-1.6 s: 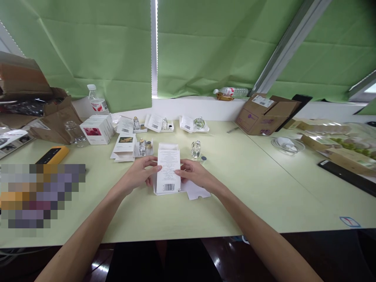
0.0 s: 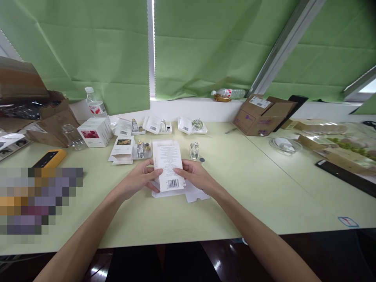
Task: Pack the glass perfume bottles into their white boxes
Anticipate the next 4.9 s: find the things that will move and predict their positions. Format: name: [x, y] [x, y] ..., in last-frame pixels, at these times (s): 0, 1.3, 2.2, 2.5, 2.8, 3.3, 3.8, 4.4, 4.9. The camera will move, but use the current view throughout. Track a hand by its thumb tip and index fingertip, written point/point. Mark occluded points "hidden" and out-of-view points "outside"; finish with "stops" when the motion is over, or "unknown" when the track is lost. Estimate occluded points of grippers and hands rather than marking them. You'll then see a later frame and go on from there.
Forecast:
white perfume box with white flower picture: [169, 168] [169, 165] [164, 158] [163, 159] [162, 158] [164, 158] [171, 157] [168, 158] [168, 158]
left hand: [164, 169]/[165, 164] [163, 166]/[163, 165] [156, 160]/[158, 160] [156, 159]/[158, 160] [156, 159]/[157, 159] [161, 162]/[162, 155] [165, 168]/[164, 154] [163, 163]/[165, 156] [163, 163]/[165, 160]
right hand: [176, 170]/[170, 164] [178, 165]/[171, 164] [176, 178]/[170, 160] [177, 177]/[174, 157] [178, 176]/[174, 157] [177, 168]/[172, 156] [176, 168]/[166, 166] [176, 169]/[169, 164] [177, 167]/[171, 161]

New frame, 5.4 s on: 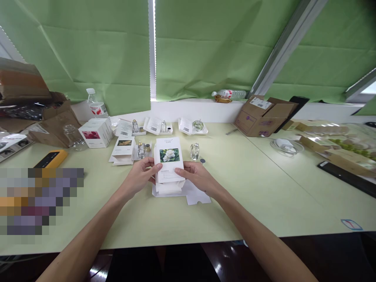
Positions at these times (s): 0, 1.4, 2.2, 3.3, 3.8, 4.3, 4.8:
left hand: [163, 164]/[163, 165] [158, 158]/[162, 160] [163, 165]/[161, 148] [166, 171]/[163, 154] [165, 170]/[163, 152] [164, 167]/[160, 150] [162, 167]/[161, 149]
right hand: [177, 169]/[170, 167] [176, 182]/[169, 162] [179, 173]/[174, 155] [180, 171]/[175, 156] [181, 172]/[174, 156] [178, 181]/[174, 154] [179, 173]/[174, 154]

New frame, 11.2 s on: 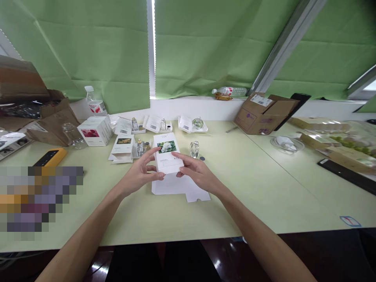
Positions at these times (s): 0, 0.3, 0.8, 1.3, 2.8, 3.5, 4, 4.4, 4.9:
right hand: [182, 169]/[173, 154] [182, 169]/[173, 154] [178, 171]/[173, 153] [178, 172]/[173, 154] [177, 172]/[171, 158] [177, 171]/[170, 159] [176, 175]/[168, 159] [178, 172]/[169, 160] [175, 174]/[168, 164]

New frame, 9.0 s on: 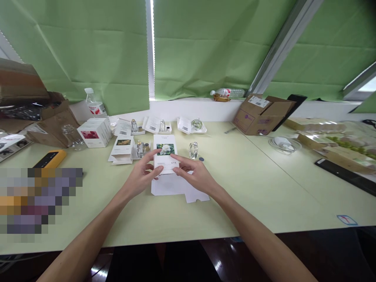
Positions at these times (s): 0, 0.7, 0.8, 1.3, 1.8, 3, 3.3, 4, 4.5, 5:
white perfume box with white flower picture: [166, 154] [166, 155] [167, 155] [167, 157] [170, 162] [169, 162] [167, 161] [174, 153] [173, 158] [172, 159]
flat white cardboard insert: [177, 183] [177, 183] [177, 183] [177, 183] [177, 183] [177, 183] [177, 183] [182, 183] [180, 191] [179, 191]
left hand: [163, 166]/[163, 151] [164, 166]/[153, 144] [164, 167]/[153, 144] [166, 168]/[167, 153] [166, 171]/[168, 153] [162, 164]/[155, 148] [162, 164]/[156, 151] [164, 176]/[161, 162] [156, 176]/[160, 161] [156, 175]/[162, 168]
right hand: [176, 170]/[171, 155] [177, 170]/[173, 152] [176, 170]/[173, 151] [174, 171]/[173, 150] [173, 173]/[167, 162] [175, 174]/[170, 164] [175, 175]/[172, 162] [182, 163]/[180, 159] [181, 164]/[182, 154] [176, 174]/[170, 168]

